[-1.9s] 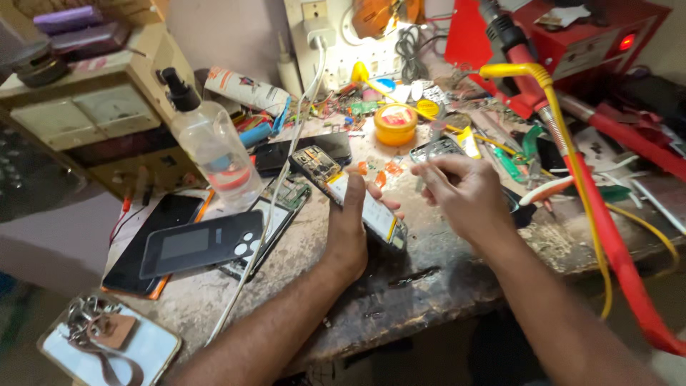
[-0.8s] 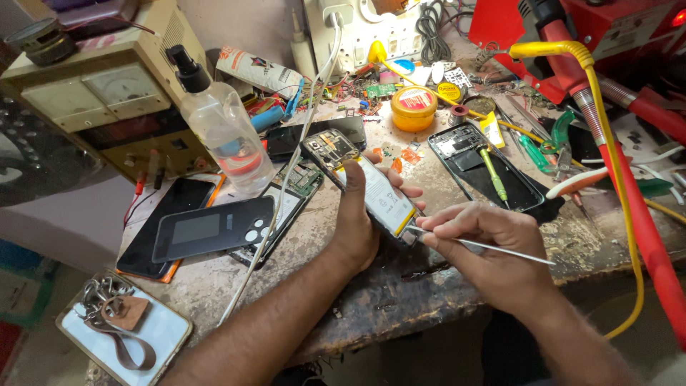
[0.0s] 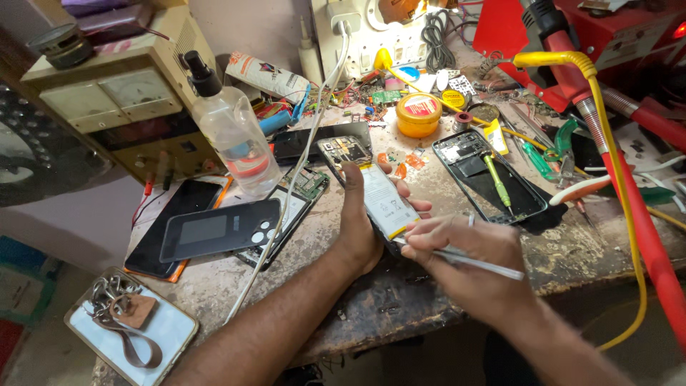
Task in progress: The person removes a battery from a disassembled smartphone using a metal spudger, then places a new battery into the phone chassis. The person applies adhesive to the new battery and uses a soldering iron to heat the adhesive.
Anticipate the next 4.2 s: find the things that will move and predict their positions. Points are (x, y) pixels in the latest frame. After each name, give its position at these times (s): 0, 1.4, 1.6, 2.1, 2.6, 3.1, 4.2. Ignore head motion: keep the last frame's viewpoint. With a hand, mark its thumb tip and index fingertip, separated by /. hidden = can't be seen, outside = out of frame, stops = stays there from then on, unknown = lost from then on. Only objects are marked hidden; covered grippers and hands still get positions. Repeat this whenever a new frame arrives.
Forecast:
opened smartphone chassis: (372, 192) (340, 192) (339, 188) (362, 178) (350, 168) (334, 164) (330, 168)
white phone battery with yellow edges: (384, 202) (362, 198) (363, 193) (379, 177) (367, 167) (356, 162) (350, 169)
thin metal spudger: (463, 259) (425, 267) (432, 232) (466, 211) (460, 209) (436, 207) (409, 205)
left hand: (341, 169)/(389, 170) (335, 170)/(364, 185) (350, 167)/(352, 173) (396, 182)/(357, 155) (395, 185)/(354, 157) (375, 175)/(335, 153) (365, 178)/(345, 158)
right hand: (410, 250)/(417, 242) (403, 240)/(403, 238) (400, 216)/(407, 212) (429, 204)/(439, 194) (424, 192)/(435, 183) (408, 180)/(417, 173) (395, 190)/(397, 179)

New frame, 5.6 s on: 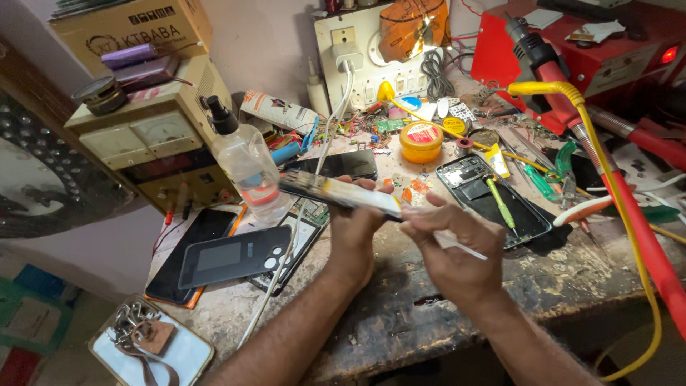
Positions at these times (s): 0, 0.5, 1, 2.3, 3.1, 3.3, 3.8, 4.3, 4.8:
opened smartphone chassis: (341, 198) (356, 191) (369, 194) (358, 190) (352, 185) (353, 183) (361, 190) (358, 188) (351, 183)
white phone battery with yellow edges: (360, 197) (370, 193) (383, 197) (372, 193) (367, 188) (369, 186) hidden hidden hidden
thin metal spudger: (448, 240) (448, 223) (434, 223) (401, 236) hidden hidden hidden (394, 181) (390, 157)
left hand: (374, 206)/(351, 178) (384, 211)/(363, 181) (367, 190)/(365, 184) (368, 194)/(360, 187) (357, 188)/(351, 183) (360, 183)/(353, 180) (374, 187)/(362, 181) (369, 184)/(361, 178) (361, 176)/(366, 177)
right hand: (405, 220)/(410, 216) (404, 211)/(410, 206) (398, 206)/(408, 204) (387, 209)/(393, 213) (378, 204)/(382, 207) (379, 203)/(384, 205) (386, 196)/(397, 189) (382, 187)/(393, 179) (378, 180)/(391, 158)

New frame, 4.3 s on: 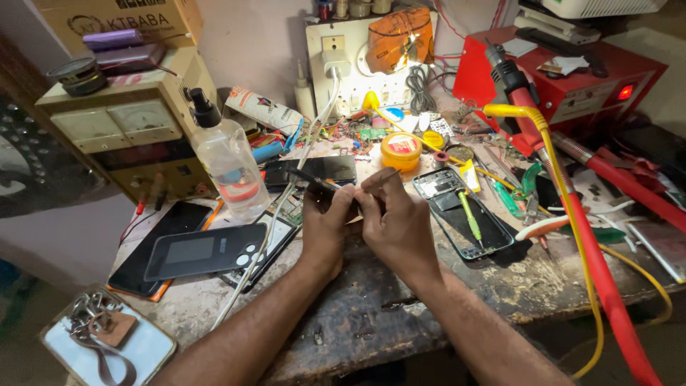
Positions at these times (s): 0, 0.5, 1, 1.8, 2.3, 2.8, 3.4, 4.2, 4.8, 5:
opened smartphone chassis: (338, 192) (331, 186) (330, 186) (320, 184) (320, 182) (319, 182) (342, 192) (346, 191) (344, 189) (334, 187)
thin metal spudger: (372, 188) (370, 163) (368, 166) (357, 155) (350, 155) (348, 157) (446, 159) (408, 214) hidden hidden
left hand: (349, 188)/(341, 183) (341, 181)/(346, 182) (342, 181)/(352, 175) (331, 179)/(335, 176) (328, 178)/(333, 178) (328, 178)/(335, 175) (345, 181)/(339, 178) (350, 182)/(340, 174) (350, 184)/(337, 179) (345, 180)/(334, 179)
right hand: (361, 192)/(371, 185) (357, 185)/(371, 165) (354, 185)/(359, 186) (349, 185)/(349, 181) (344, 184)/(349, 181) (341, 183)/(348, 176) (434, 172)/(439, 175) (376, 200)/(384, 197) (368, 194)/(377, 191) (363, 194)/(371, 192)

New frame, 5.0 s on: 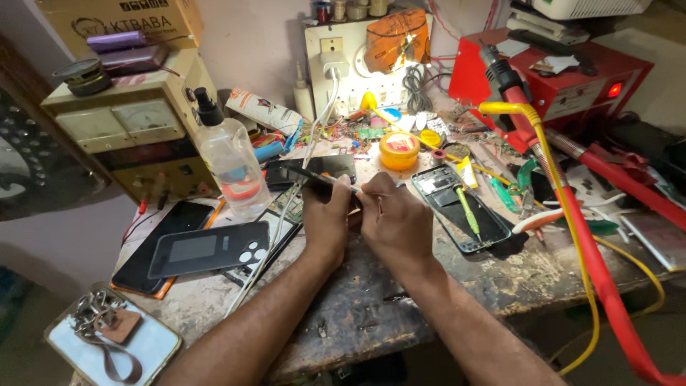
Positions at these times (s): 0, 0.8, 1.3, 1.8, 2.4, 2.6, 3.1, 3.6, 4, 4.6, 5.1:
opened smartphone chassis: (333, 187) (350, 185) (340, 184) (334, 189) (332, 185) (333, 184) (326, 191) (328, 191) (330, 186) (343, 200) (334, 204)
white phone battery with yellow edges: hidden (357, 181) (348, 180) (343, 185) (344, 181) (344, 181) (337, 185) (336, 187) (340, 183) (358, 179) (366, 188)
thin metal spudger: hidden hidden hidden hidden (373, 230) (378, 231) (376, 211) (375, 192) (374, 178) (397, 140) (438, 157)
left hand: (344, 179)/(333, 178) (361, 190)/(342, 178) (356, 188)/(338, 180) (353, 190)/(335, 179) (355, 189)/(333, 180) (353, 188)/(332, 180) (346, 189)/(328, 178) (348, 184)/(332, 176) (349, 181)/(326, 173) (355, 199)/(340, 185) (338, 193)/(351, 193)
right hand: (362, 192)/(370, 190) (379, 185)/(400, 181) (368, 198)/(380, 202) (365, 206)/(367, 207) (369, 205)/(367, 202) (367, 203)/(366, 200) (361, 187)/(373, 178) (360, 196)/(366, 186) (362, 182)/(359, 186) (389, 162)/(385, 164) (430, 176)/(444, 187)

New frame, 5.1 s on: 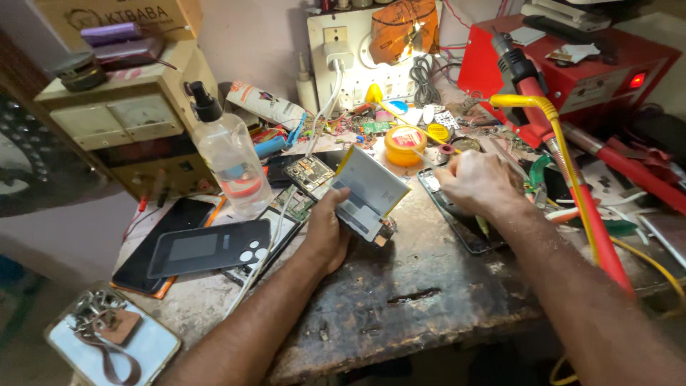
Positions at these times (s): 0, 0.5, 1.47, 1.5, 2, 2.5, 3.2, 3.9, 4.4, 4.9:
opened smartphone chassis: (339, 200) (353, 203) (361, 194) (360, 193) (366, 187) (349, 180) (332, 203) (333, 244) stops
white phone battery with yellow edges: (371, 183) (387, 192) (412, 208) (412, 207) (420, 202) (484, 179) (458, 179) (518, 153) (540, 65) (408, 204)
thin metal spudger: (446, 151) hidden hidden hidden hidden hidden hidden (436, 196) (436, 196) hidden
left hand: (343, 189)/(356, 188) (353, 200)/(357, 188) (361, 197)/(364, 177) (361, 196)/(363, 175) (372, 184)/(364, 168) (350, 178)/(343, 165) (327, 189)/(322, 173) (349, 220)/(343, 193) (347, 218)/(332, 187) (337, 208)/(332, 191)
right hand: (437, 171)/(452, 183) (386, 174)/(386, 177) (414, 159)/(386, 164) (414, 158)/(389, 164) (423, 151)/(383, 162) (517, 122)/(467, 167) (460, 133)/(428, 143) (520, 115)/(458, 117) outside (396, 214)/(382, 202)

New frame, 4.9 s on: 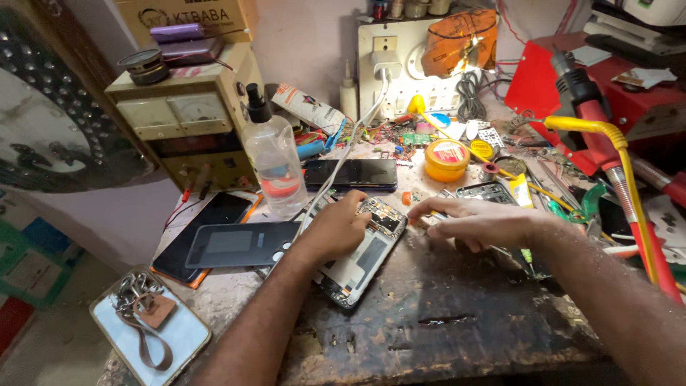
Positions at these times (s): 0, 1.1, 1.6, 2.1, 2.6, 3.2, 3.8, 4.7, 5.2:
white phone battery with yellow edges: (442, 220) (419, 204) (417, 183) (423, 178) (429, 179) (470, 173) (411, 210) (400, 221) (396, 221)
left hand: (367, 216)/(362, 198) (411, 212)/(410, 206) (389, 192)/(403, 198) (404, 205)/(411, 197) (392, 195)/(394, 205) (442, 251)/(445, 225) (406, 199)/(408, 191) (395, 198)/(403, 200) (387, 195)/(397, 193)
right hand: (428, 229)/(413, 215) (432, 190)/(417, 194) (439, 195)/(423, 196) (437, 190)/(422, 188) (434, 189)/(423, 183) (489, 164)/(455, 183) (430, 192)/(400, 206) (440, 184)/(429, 188) (426, 186)/(426, 192)

